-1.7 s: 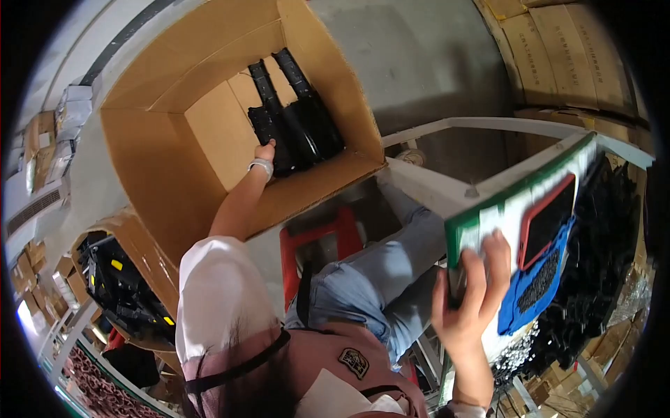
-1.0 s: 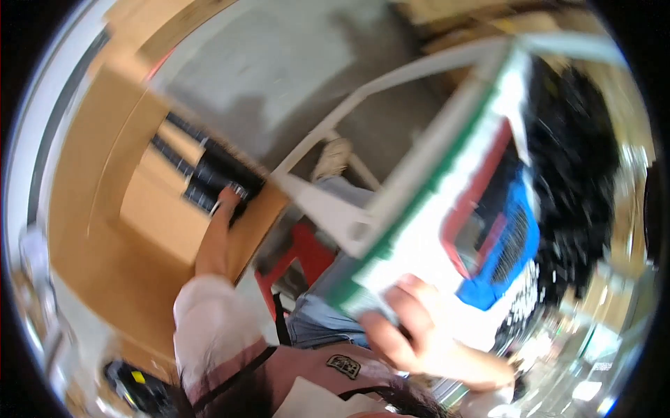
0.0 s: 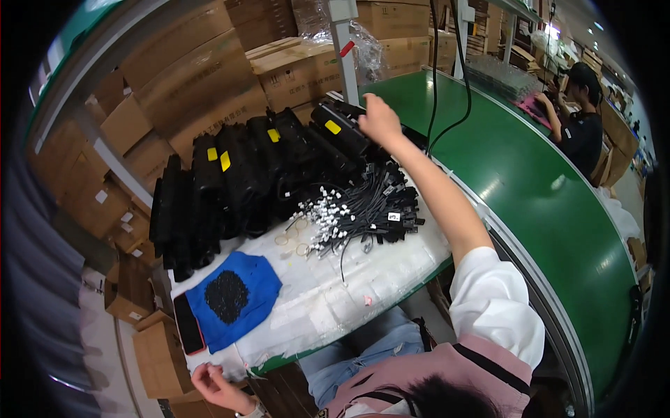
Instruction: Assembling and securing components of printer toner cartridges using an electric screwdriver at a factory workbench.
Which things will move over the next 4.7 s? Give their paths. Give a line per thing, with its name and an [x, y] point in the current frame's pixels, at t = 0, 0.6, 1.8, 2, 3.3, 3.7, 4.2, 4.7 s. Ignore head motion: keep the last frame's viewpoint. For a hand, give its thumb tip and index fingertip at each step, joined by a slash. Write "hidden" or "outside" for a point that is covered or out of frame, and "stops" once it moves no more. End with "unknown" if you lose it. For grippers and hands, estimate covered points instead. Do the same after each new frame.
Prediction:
black electric screwdriver: [441, 206] [441, 206] [441, 206] [441, 206] [455, 201] [451, 185] [411, 257] [414, 257]
black plastic cartridge shell: [393, 125] [374, 121] [304, 283] [324, 287] stops
black plastic cartridge shell: [393, 121] [374, 116] [307, 304] [352, 331] [340, 321] stops
left hand: [209, 369]/[206, 366] [240, 331]/[240, 328] [270, 343]/[265, 310] [322, 343]/[317, 320] [213, 294]/[212, 296] [266, 299]/[263, 296] [331, 309]/[335, 301] [345, 321]/[345, 305]
right hand: [363, 116]/[366, 102] [388, 137]/[389, 122] [344, 279]/[322, 266] [384, 298]/[370, 287] [439, 190]/[459, 185] [471, 161]/[429, 149] [456, 255]/[421, 214] [462, 251]/[420, 219]

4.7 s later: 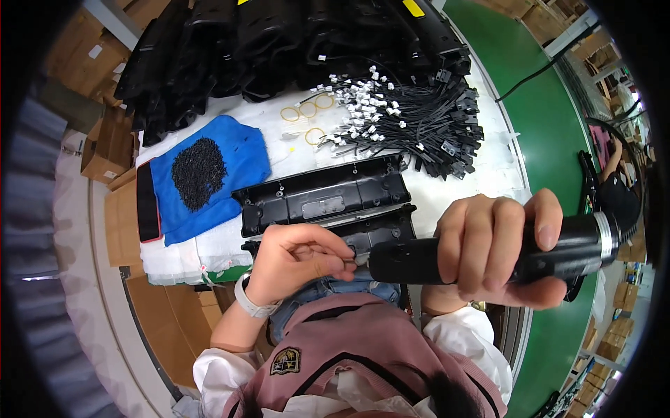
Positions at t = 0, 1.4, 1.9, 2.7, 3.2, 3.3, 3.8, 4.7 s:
black electric screwdriver: [492, 254] [540, 269] [516, 278] [427, 257] [394, 252] [385, 249] [344, 249] [388, 278]
black cable with white plug: hidden [430, 40] [322, 136] [253, 211] [256, 214] [256, 216] [260, 214] [280, 222]
left hand: [343, 266]/[353, 245] [423, 7]/[424, 4] [323, 131]/[321, 138] [325, 207]/[304, 212] [322, 212]/[310, 211] [322, 212]/[310, 211] [325, 207]/[312, 211] [191, 167]/[188, 170]
right hand: [558, 307]/[552, 234] [563, 299]/[559, 257] [557, 318]/[557, 266] [433, 342]/[433, 256] [372, 314]/[364, 246] [356, 299]/[357, 243] [322, 304]/[327, 244] [405, 346]/[415, 267]

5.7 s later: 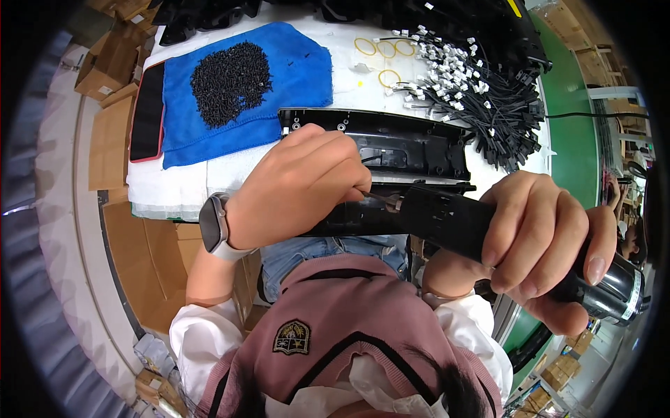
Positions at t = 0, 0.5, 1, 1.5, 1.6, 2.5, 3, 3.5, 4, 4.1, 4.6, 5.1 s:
black electric screwdriver: [518, 247] [503, 225] [522, 226] [496, 217] [489, 214] [523, 223] [534, 254] [538, 263] [543, 277] [540, 291] stops
black plastic cartridge shell: [366, 212] [366, 212] [366, 212] [373, 219] [371, 219] [375, 206] [376, 196] stops
black cable with white plug: hidden hidden hidden hidden hidden hidden hidden hidden hidden hidden [573, 144] [530, 127]
left hand: [357, 198]/[357, 185] [355, 232]/[358, 220] [357, 237]/[356, 226] [359, 237]/[364, 229] [359, 236]/[367, 227] [371, 229]/[369, 215] [386, 236]/[390, 226] [394, 236]/[397, 224] [519, 168]/[532, 144] [543, 149]/[542, 136] [566, 124]/[561, 122] [529, 134]/[537, 115]
right hand: [560, 341]/[592, 270] [564, 313]/[561, 224] [546, 307]/[563, 228] [492, 301]/[505, 209] [485, 298]/[496, 208] [556, 298]/[570, 223] [575, 311]/[586, 267] [569, 313]/[577, 275] [575, 314]/[584, 288] [570, 325]/[579, 300] [557, 319]/[562, 298] [556, 322]/[563, 299]

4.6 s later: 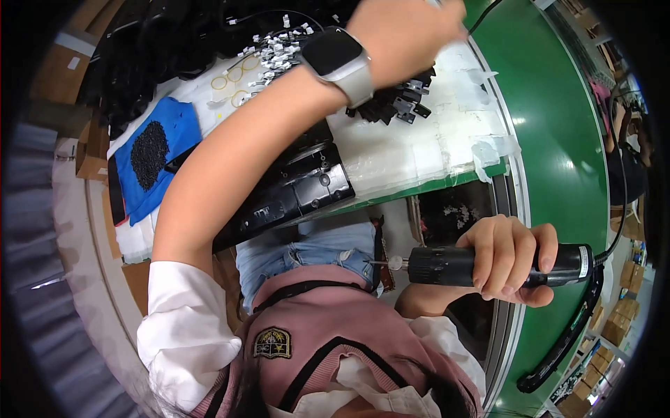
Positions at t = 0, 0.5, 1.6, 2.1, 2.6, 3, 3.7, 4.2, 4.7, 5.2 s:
black electric screwdriver: [499, 265] [483, 268] [248, 288] [209, 278] [243, 300] [254, 304] [254, 277] [234, 280] [236, 271] [229, 271]
black plastic cartridge shell: [281, 201] [281, 201] [273, 214] [269, 215] [247, 209] stops
black cable with white plug: [455, 31] [226, 80] [212, 246] [214, 244] [210, 236] stops
left hand: [437, 16]/[432, 19] [204, 94]/[213, 65] [275, 221]/[264, 220] [276, 222]/[266, 221] [155, 168]/[148, 169] [137, 155]/[133, 161] [237, 252]/[240, 240] [250, 267]/[247, 255] [247, 259]/[248, 249] [253, 263]/[234, 232]
right hand: [545, 302]/[545, 267] [535, 311]/[537, 271] [258, 364]/[248, 323] [221, 336]/[226, 294] [307, 391]/[274, 335] [291, 372]/[264, 315] [365, 396]/[339, 330] [313, 395]/[293, 326] [311, 384]/[297, 309] [293, 386]/[273, 319]

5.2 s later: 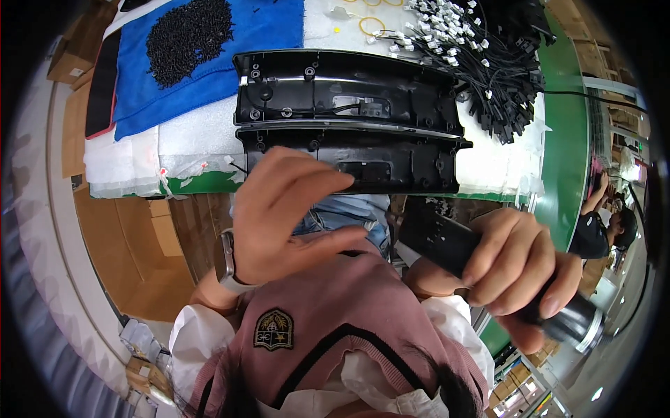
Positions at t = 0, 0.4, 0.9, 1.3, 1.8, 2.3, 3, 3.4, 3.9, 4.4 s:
black electric screwdriver: [500, 272] [468, 289] [465, 289] [452, 297] [506, 309] [553, 294] [536, 147] stops
black plastic cartridge shell: [348, 89] [348, 89] [348, 89] [348, 89] [348, 89] [363, 76] [351, 125] [128, 274] [176, 208] [161, 200]
black plastic cartridge shell: [351, 159] [349, 161] [347, 161] [348, 160] [361, 164] [379, 100] [345, 165] [126, 295] [171, 220] [157, 206]
left hand: [349, 230]/[345, 188] [332, 198]/[343, 181] [334, 196]/[344, 180] [333, 194]/[341, 182] [340, 203]/[348, 192] [345, 107]/[344, 67] [317, 160]/[322, 116] [125, 288]/[126, 281] [170, 217]/[175, 216] [162, 206]/[160, 207]
right hand: [528, 355]/[550, 308] [449, 364]/[476, 316] [440, 368]/[466, 320] [400, 356]/[426, 313] [480, 391]/[507, 354] [546, 322]/[584, 266] [566, 122]/[584, 118] [149, 193]/[110, 199] [140, 169]/[103, 162] [136, 176]/[105, 156]

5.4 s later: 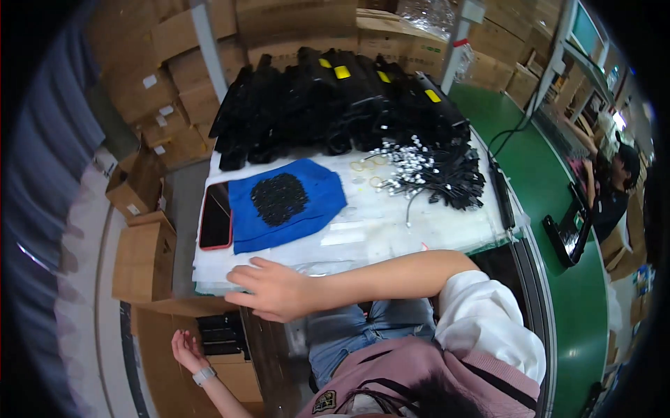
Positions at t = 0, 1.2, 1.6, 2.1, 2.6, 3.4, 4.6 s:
black electric screwdriver: [501, 195] [501, 195] [501, 195] [501, 195] [501, 195] hidden [491, 184]
black cartridge shell with yellow label: [439, 104] [433, 106] [443, 100] [444, 80] [382, 233] [397, 247] [393, 255]
black plastic cartridge shell: hidden [429, 111] [440, 105] [441, 87] [391, 196] [389, 208] [389, 208]
black plastic cartridge shell: hidden hidden hidden hidden [478, 114] [469, 125] [453, 124]
left hand: [181, 334]/[180, 329] [322, 216]/[325, 214] [323, 217]/[325, 213] [318, 218]/[321, 214] [353, 242]/[336, 213] [379, 262]/[365, 215] [264, 207]/[257, 207]
right hand: [259, 311]/[233, 298] [437, 109]/[450, 104] [445, 99]/[451, 103] [458, 101]/[458, 85] [427, 241]/[425, 217] [470, 138]/[476, 134] [486, 185]/[496, 181]

